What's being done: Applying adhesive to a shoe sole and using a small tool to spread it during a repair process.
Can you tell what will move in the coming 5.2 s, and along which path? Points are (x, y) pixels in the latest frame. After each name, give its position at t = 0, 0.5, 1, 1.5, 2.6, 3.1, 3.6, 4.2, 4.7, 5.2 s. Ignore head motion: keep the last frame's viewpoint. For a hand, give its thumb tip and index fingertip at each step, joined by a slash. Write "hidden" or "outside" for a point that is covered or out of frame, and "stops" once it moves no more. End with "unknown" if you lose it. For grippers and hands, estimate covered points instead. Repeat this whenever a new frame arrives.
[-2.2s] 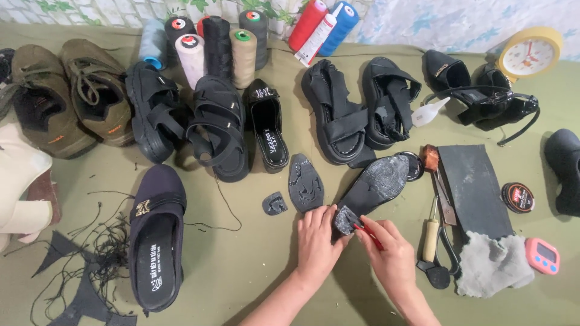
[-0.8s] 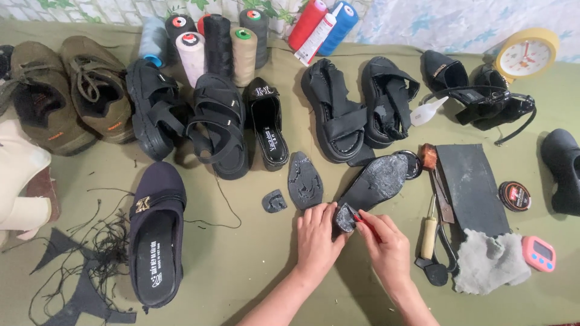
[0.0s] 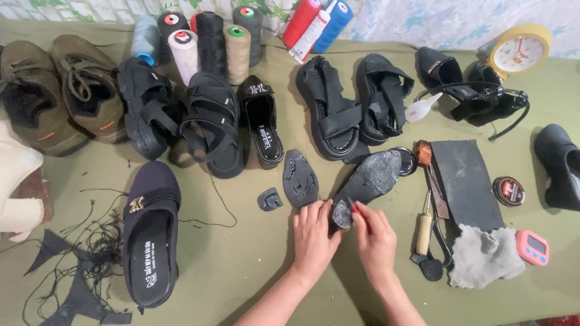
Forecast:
red thread snips: (353, 207) (359, 223) (354, 217) (362, 223) (356, 199) (385, 217) (396, 220) stops
small white glue bottle: (418, 110) (418, 110) (418, 110) (418, 110) (418, 110) (418, 110) (418, 110) (418, 110) (430, 112) (408, 227)
white conical glue cap: (437, 97) (437, 97) (437, 97) (437, 97) (437, 97) (437, 97) (437, 97) (437, 97) (460, 105) (423, 205)
left hand: (339, 229)/(329, 202) (345, 226)/(328, 201) (347, 224)/(329, 202) (348, 224)/(329, 202) (343, 228)/(328, 201) (348, 225)/(327, 197) (352, 242)/(346, 209) (361, 250)/(344, 221) (367, 255)/(344, 210) (355, 243)/(339, 211)
right hand: (357, 216)/(357, 204) (355, 227)/(359, 210) (355, 223)/(357, 208) (356, 225)/(359, 211) (362, 209)/(364, 195) (385, 225)/(391, 213) (399, 213)/(410, 195) (419, 131)/(434, 120) (425, 112)/(434, 111) (403, 233)/(403, 224)

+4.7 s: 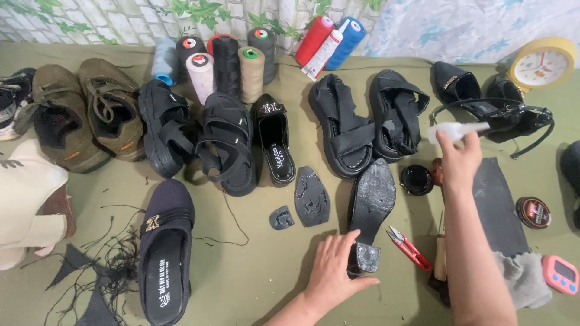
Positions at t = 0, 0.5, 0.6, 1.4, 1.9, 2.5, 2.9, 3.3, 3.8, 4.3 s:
small white glue bottle: (447, 133) (424, 253) (407, 292) (397, 294) (410, 273) (409, 273) (413, 266) (408, 262) (408, 259) (406, 256)
white conical glue cap: (479, 127) (440, 232) (405, 265) (312, 264) (323, 263) stops
small black rubber heel tip: (281, 218) (281, 218) (281, 218) (281, 218) (282, 218) (308, 227) (332, 226) (328, 226) stops
left hand: (381, 281)/(358, 233) (368, 270)/(352, 235) (373, 282)/(367, 253) (319, 268)/(310, 267) (276, 225)/(269, 210) (297, 233)/(298, 226) (323, 231)/(323, 221) (322, 235)/(320, 218) (318, 229)/(320, 228) (318, 229)/(320, 228)
right hand: (442, 132)/(451, 130) (420, 259)/(419, 249) (409, 299)/(394, 273) (399, 301)/(393, 277) (415, 276)/(409, 259) (409, 276)/(410, 263) (414, 271)/(412, 252) (411, 260)/(407, 248) (406, 258)/(408, 246) (404, 254)/(406, 243)

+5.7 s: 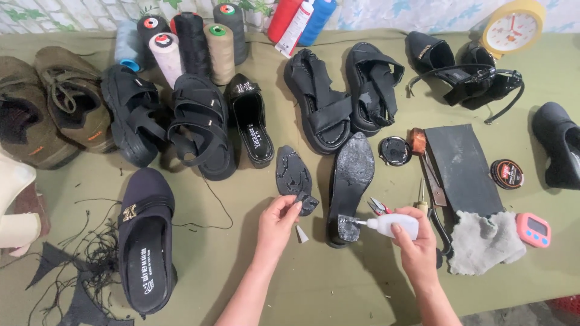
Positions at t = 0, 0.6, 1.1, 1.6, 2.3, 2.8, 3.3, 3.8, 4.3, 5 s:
right hand: (394, 225)/(397, 214) (398, 229)/(397, 220) (391, 233)/(390, 225) (392, 227)/(394, 219) (401, 222)/(402, 216) (394, 235)/(394, 227) (396, 232)/(398, 224) (403, 225)/(402, 217) stops

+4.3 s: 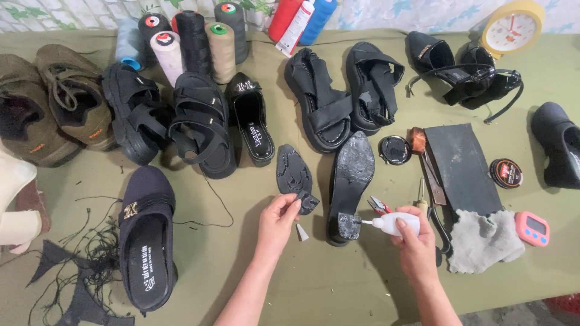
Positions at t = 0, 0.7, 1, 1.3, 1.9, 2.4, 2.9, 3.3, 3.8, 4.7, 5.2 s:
small white glue bottle: (399, 224) (398, 226) (403, 226) (399, 228) (392, 232) (391, 226) (417, 196) (440, 144) (392, 160) (386, 160) (386, 160)
small black rubber heel tip: (308, 203) (308, 203) (308, 203) (307, 202) (308, 202) (308, 202) (308, 202) (308, 200) (309, 200) (317, 210) (352, 254)
left hand: (297, 204)/(302, 204) (297, 204)/(301, 203) (297, 203)/(301, 203) (297, 203)/(300, 203) (297, 204)/(301, 203) (296, 204)/(301, 204) (296, 203)/(298, 198) (296, 203)/(299, 196) (299, 203)/(298, 194) (305, 215)/(310, 214) (342, 249)/(346, 252)
right hand: (399, 219)/(398, 213) (396, 223)/(398, 215) (403, 221)/(404, 215) (401, 224)/(398, 217) (388, 228)/(388, 222) (392, 221)/(388, 216) (413, 202)/(420, 184) (452, 141)/(438, 137) (382, 166)/(397, 152) (422, 215)/(419, 209) (360, 279)/(351, 229)

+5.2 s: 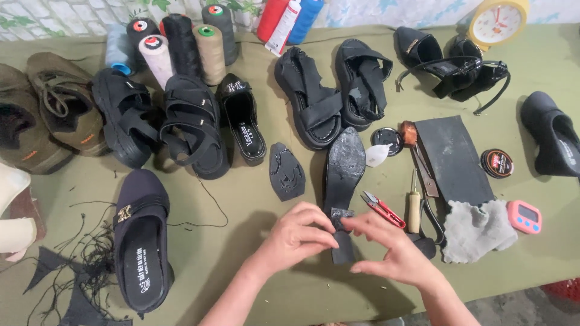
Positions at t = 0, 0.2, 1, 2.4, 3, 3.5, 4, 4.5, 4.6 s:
small black rubber heel tip: (343, 247) (345, 259) (350, 216) (345, 222) stops
left hand: (333, 243)/(336, 246) (335, 252)/(342, 257) (311, 221)/(313, 209) (337, 213)/(340, 210) (325, 225)/(321, 206) (335, 231)/(326, 205) stops
right hand: (351, 272)/(342, 223) (348, 281)/(341, 241) (354, 233)/(356, 202) (359, 218)/(356, 213) stops

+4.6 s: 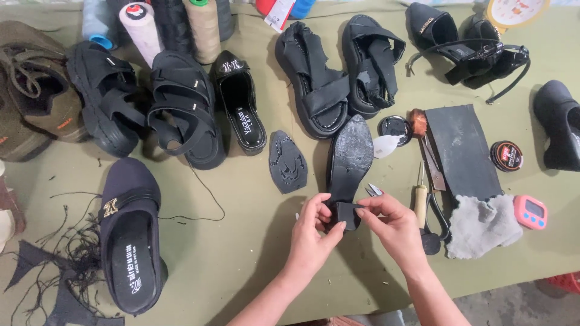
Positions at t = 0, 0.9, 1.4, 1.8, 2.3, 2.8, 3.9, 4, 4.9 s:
white conical glue cap: hidden hidden hidden hidden hidden hidden hidden (340, 290) (405, 131)
left hand: (341, 226)/(330, 198) (341, 223)/(344, 200) (347, 222)/(345, 199) (344, 224)/(344, 202) (344, 224)/(341, 201) (348, 224)/(347, 221) (350, 239)/(347, 225) (350, 238)/(345, 225) (355, 241)/(358, 218)
right hand: (360, 212)/(359, 206) (351, 236)/(355, 201) (353, 234)/(356, 204) (371, 232)/(374, 200) (353, 227)/(352, 206) (357, 231)/(362, 207) (315, 258)/(304, 250) (342, 296)/(332, 290) (401, 136)/(404, 131)

